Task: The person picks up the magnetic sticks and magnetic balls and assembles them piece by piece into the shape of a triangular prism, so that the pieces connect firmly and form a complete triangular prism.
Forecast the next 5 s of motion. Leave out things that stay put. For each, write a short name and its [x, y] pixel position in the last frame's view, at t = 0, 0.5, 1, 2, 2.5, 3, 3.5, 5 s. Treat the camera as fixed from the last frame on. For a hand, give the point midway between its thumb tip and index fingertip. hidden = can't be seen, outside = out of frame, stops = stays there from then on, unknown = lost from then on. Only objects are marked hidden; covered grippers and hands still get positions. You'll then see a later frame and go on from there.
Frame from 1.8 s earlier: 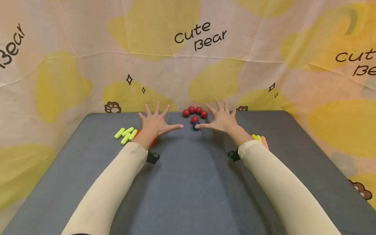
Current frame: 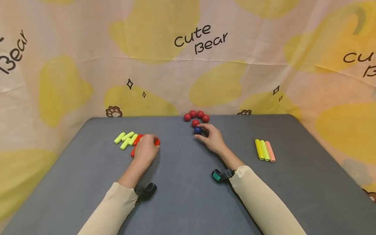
blue magnetic ball: [197, 131] [199, 130] [200, 129] [201, 132] [205, 133] [211, 130] [209, 132] hidden
short red magnetic stick: [157, 142] [179, 135] [188, 131] [190, 133] [196, 128] [202, 126] [198, 128] [200, 130]
left hand: [156, 143] [179, 134] [187, 130] [190, 132] [186, 122] [196, 121] [189, 121] [151, 136]
right hand: [194, 131] [196, 130] [197, 127] [193, 131] [194, 130] [200, 126] [197, 129] [195, 126]

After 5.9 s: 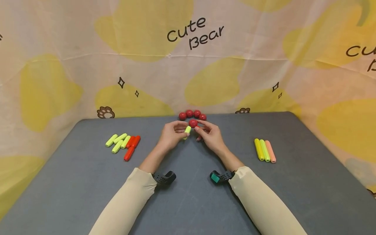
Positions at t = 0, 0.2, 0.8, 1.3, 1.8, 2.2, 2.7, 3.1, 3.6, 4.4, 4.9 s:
blue magnetic ball: hidden [205, 140] [205, 147] [193, 146] [192, 145] [180, 147] [182, 149] stops
short red magnetic stick: [200, 132] [201, 132] [208, 136] [201, 138] [200, 138] [192, 144] stops
red magnetic ball: [193, 123] [195, 122] [212, 124] [210, 129] [210, 128] hidden hidden hidden hidden hidden hidden
short lime magnetic stick: [187, 132] [189, 130] [199, 126] [199, 126] [198, 125] [193, 129] [191, 133] [193, 134] [193, 133] stops
red magnetic ball: [182, 116] [182, 116] [182, 116] [183, 116] [188, 121] [187, 123] [184, 130] [185, 131] [185, 130] [185, 130] [186, 126]
short red magnetic stick: [129, 153] [129, 153] [129, 153] [129, 153] [129, 153] [129, 153] [129, 153] [133, 148] [136, 145] [148, 131] [183, 135]
short red magnetic stick: [136, 141] [136, 141] [136, 141] [136, 141] [136, 141] [136, 141] [136, 141] [136, 141] [144, 138] stops
left hand: [186, 129] [188, 127] [173, 117] [182, 114] [187, 120] [185, 121] [137, 135] [131, 149] [135, 145] [147, 131] [181, 131]
right hand: [194, 124] [197, 119] [204, 122] [199, 126] [198, 126] [191, 128] stops

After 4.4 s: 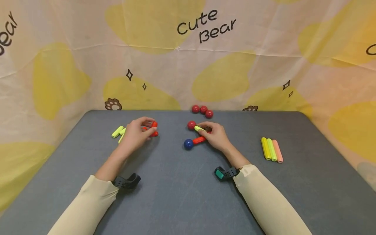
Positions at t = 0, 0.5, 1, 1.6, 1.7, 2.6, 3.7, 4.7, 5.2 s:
short red magnetic stick: [154, 125] [189, 130] [190, 130] [190, 129] [190, 129] [189, 133] stops
short red magnetic stick: [152, 133] [152, 133] [152, 133] [152, 133] [152, 133] hidden [191, 116] [193, 118] [193, 118]
short red magnetic stick: [139, 132] [139, 132] [139, 132] [139, 132] [139, 132] [139, 132] [139, 132] [150, 126] [154, 124]
left hand: [154, 125] [187, 126] [188, 129] [189, 130] [188, 129] [161, 128] [189, 116] [143, 123] [155, 124]
right hand: [195, 128] [197, 126] [197, 125] [196, 127] [196, 127] [194, 136] stops

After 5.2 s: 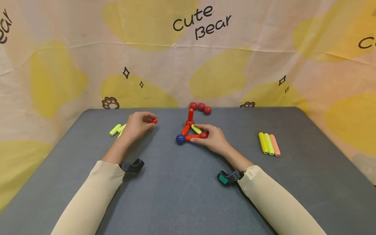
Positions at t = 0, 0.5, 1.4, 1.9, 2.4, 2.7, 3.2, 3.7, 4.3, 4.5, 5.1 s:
blue magnetic ball: [180, 139] [180, 139] [180, 139] [182, 136] [173, 142] [173, 143] [184, 130] [181, 130] [184, 125] [188, 125] [189, 123]
short red magnetic stick: [192, 137] [192, 137] [192, 137] [192, 136] [185, 145] [184, 147] [190, 136] [181, 138] [185, 132] stops
red magnetic ball: [204, 135] [204, 135] [204, 135] [206, 134] [197, 148] [195, 153] [196, 146] [182, 148] [183, 144] [182, 143] [177, 140]
short lime magnetic stick: [196, 129] [196, 129] [196, 129] [199, 128] [193, 137] [195, 141] [201, 138] [191, 143] [192, 139] [192, 139] [189, 139]
red magnetic ball: [190, 123] [190, 123] [190, 123] [195, 122] [191, 129] [195, 133] [208, 128] [202, 136] [203, 134] [204, 135] [201, 141]
short red magnetic stick: [186, 130] [186, 130] [186, 130] [189, 128] [183, 135] [184, 137] [195, 129] [191, 134] [193, 130] stops
short red magnetic stick: [191, 115] [191, 115] [191, 115] [197, 114] [193, 121] [196, 125] [210, 122] [203, 130] [205, 128] [205, 130] [201, 132]
short red magnetic stick: [152, 121] [179, 127] [182, 130] [184, 127] [175, 134] [174, 135] [185, 122] [180, 123] [183, 118] [187, 117] [189, 115]
short lime magnetic stick: [130, 131] [130, 131] [130, 131] [136, 129] [142, 127] [143, 127] [151, 120] [169, 123] [180, 134] [180, 132] [176, 130]
left hand: [153, 121] [179, 124] [141, 121] [134, 128] [141, 127] [144, 126] [151, 118] [169, 122] [181, 136] [181, 137] [177, 134]
right hand: [190, 133] [190, 132] [190, 132] [192, 130] [192, 129] [190, 131] [199, 128] [192, 137] [193, 134] [193, 134] [209, 112]

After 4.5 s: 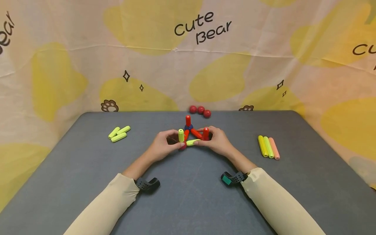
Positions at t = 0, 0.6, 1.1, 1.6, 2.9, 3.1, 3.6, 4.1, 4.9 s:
red magnetic ball: [207, 114] [207, 114] [208, 113] [191, 105] [191, 108] stops
red magnetic ball: [200, 110] [200, 110] [200, 110] hidden [200, 113] [202, 117] [205, 115] [202, 127] [202, 127]
right hand: [193, 137] [209, 115] [205, 112] [190, 104] [199, 113] [197, 116] [199, 115] [198, 129] [197, 107]

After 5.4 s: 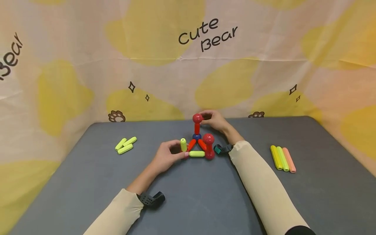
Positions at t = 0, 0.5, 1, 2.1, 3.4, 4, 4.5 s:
red magnetic ball: hidden [213, 113] [186, 126] [186, 134] stops
long yellow magnetic stick: [276, 157] [276, 157] [276, 157] [276, 157] [270, 153] [247, 156] [220, 138]
right hand: [196, 119] [209, 112] [184, 127] [236, 129] [260, 147] [238, 151] [210, 130]

